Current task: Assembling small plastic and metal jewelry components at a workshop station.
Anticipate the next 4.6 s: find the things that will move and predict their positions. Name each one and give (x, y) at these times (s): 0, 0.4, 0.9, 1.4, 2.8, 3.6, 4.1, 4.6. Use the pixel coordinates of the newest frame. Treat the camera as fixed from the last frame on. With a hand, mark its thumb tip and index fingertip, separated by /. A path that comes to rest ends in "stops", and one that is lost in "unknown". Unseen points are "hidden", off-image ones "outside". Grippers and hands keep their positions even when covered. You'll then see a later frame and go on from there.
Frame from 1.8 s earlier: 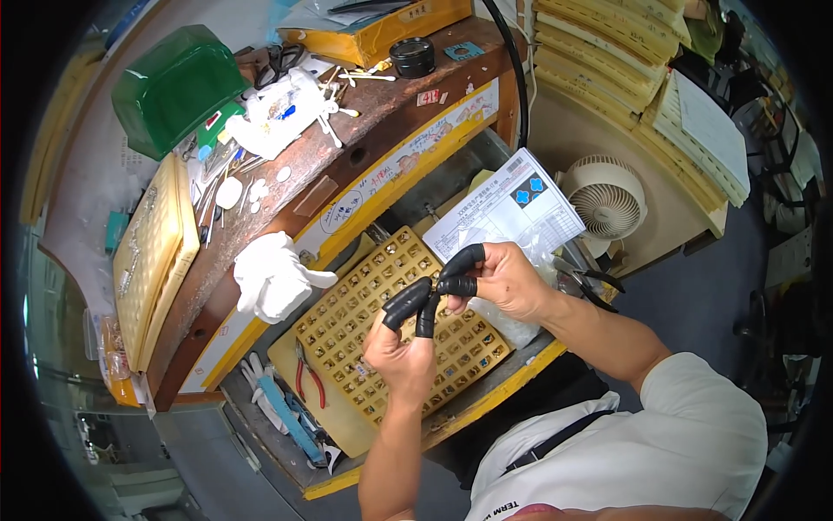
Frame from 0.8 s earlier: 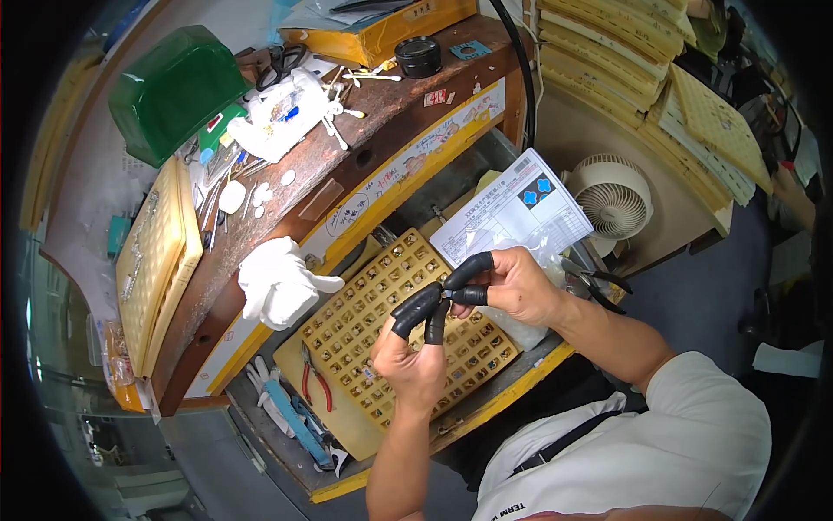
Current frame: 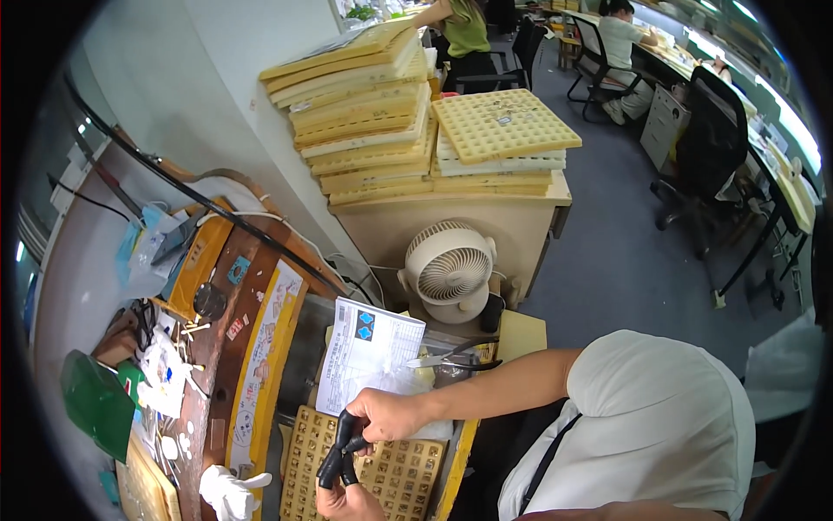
left hand: (341, 466)/(334, 456) (339, 470)/(330, 460) (348, 465)/(336, 458) (350, 471)/(343, 458) (350, 469)/(335, 462) outside outside outside
right hand: (359, 445)/(349, 448) (360, 448)/(349, 450) (358, 445)/(348, 445) (364, 443)/(354, 447) (357, 445)/(349, 439) (370, 450)/(360, 449) (421, 407)/(402, 408) (445, 365)/(434, 360)

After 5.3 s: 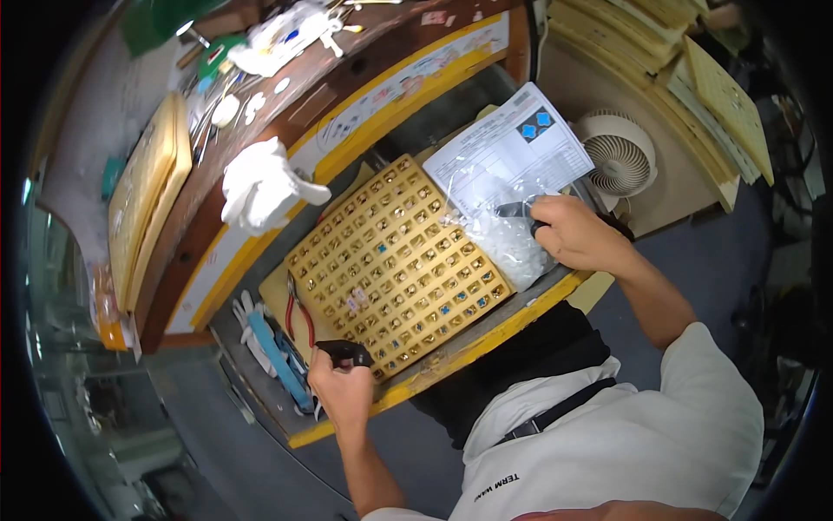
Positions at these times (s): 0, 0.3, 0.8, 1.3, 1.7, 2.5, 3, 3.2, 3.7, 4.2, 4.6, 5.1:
small gold jewelry piece: hidden hidden hidden (573, 200) (444, 190) (438, 199) (444, 199) (444, 201) stops
clear plastic bag of parts: (514, 215) (510, 209) (534, 207) (556, 204) stops
left hand: (358, 356)/(351, 351) (464, 279)/(467, 252) (480, 237)/(480, 223) (479, 227)/(471, 212) (439, 212)/(436, 201) (428, 224)/(422, 209) (431, 224)/(425, 208) (431, 224)/(425, 206) (431, 226)/(426, 209) (422, 236)/(429, 213) (422, 225)/(428, 204) (428, 228)/(428, 206)
right hand: (543, 233)/(550, 228) (534, 227)/(539, 224) (543, 226)/(541, 215) (583, 220)/(582, 196) (474, 211)/(459, 187) (458, 202)/(443, 189) (456, 208)/(449, 191) (455, 209)/(449, 193) (457, 212)/(451, 199) (466, 216)/(452, 210) (457, 216)/(447, 198) (458, 212)/(448, 201)

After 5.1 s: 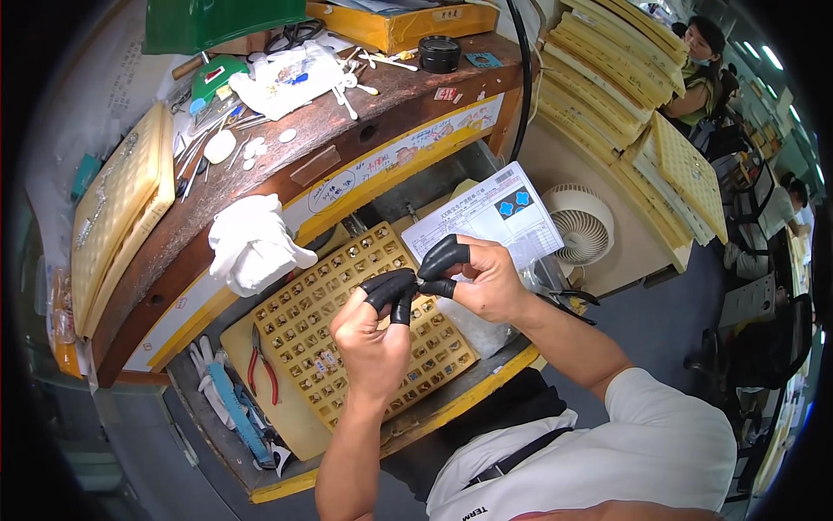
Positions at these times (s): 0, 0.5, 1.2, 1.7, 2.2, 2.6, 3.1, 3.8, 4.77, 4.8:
clear plastic bag of parts: (534, 276) (534, 276) (534, 276) (534, 276) (534, 276) (498, 309) (441, 297) (481, 304) (508, 275) (508, 275)
left hand: (403, 300)/(406, 279) (400, 304)/(407, 282) (312, 429)/(309, 415) (309, 448)/(305, 441) (307, 418)/(297, 415) (432, 304)/(429, 279) (402, 273)/(406, 260) (415, 290)/(414, 269) (368, 287)/(362, 272) (363, 287)/(358, 272)
right hand: (432, 285)/(424, 275) (431, 280)/(429, 268) (424, 283)/(418, 281) (515, 288)/(509, 272) (509, 296)/(517, 282) (480, 282)/(482, 276) (437, 262)/(439, 259) (473, 303)/(474, 299) (413, 261)/(393, 251) (410, 260)/(390, 251)

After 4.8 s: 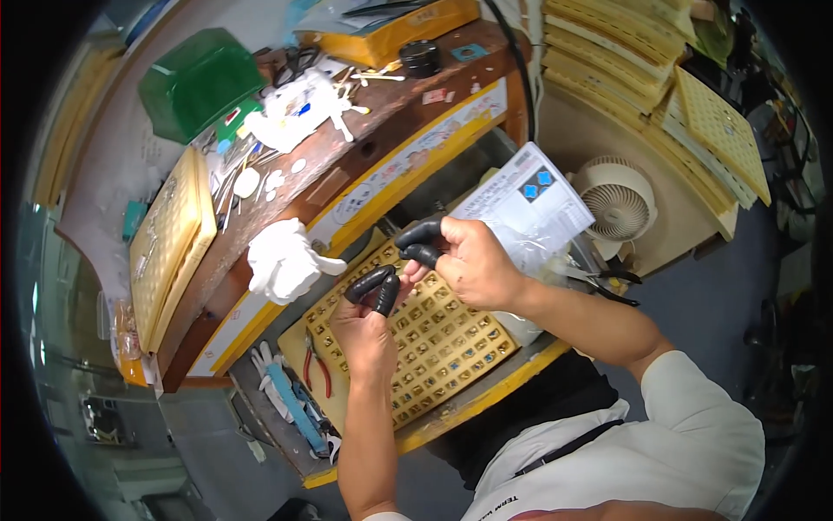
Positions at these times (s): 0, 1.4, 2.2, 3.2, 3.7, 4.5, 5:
small gold jewelry piece: (398, 251) (411, 286) (415, 281) (421, 285) stops
left hand: (392, 285)/(386, 272) (407, 303)/(398, 286) (410, 303)/(402, 289) (415, 309)/(410, 293) stops
right hand: (431, 256)/(411, 250) (432, 286)/(420, 279) (431, 279)/(421, 272) (435, 291)/(425, 277) (442, 292)/(431, 280) (440, 280)/(432, 270) (444, 282)/(436, 273)

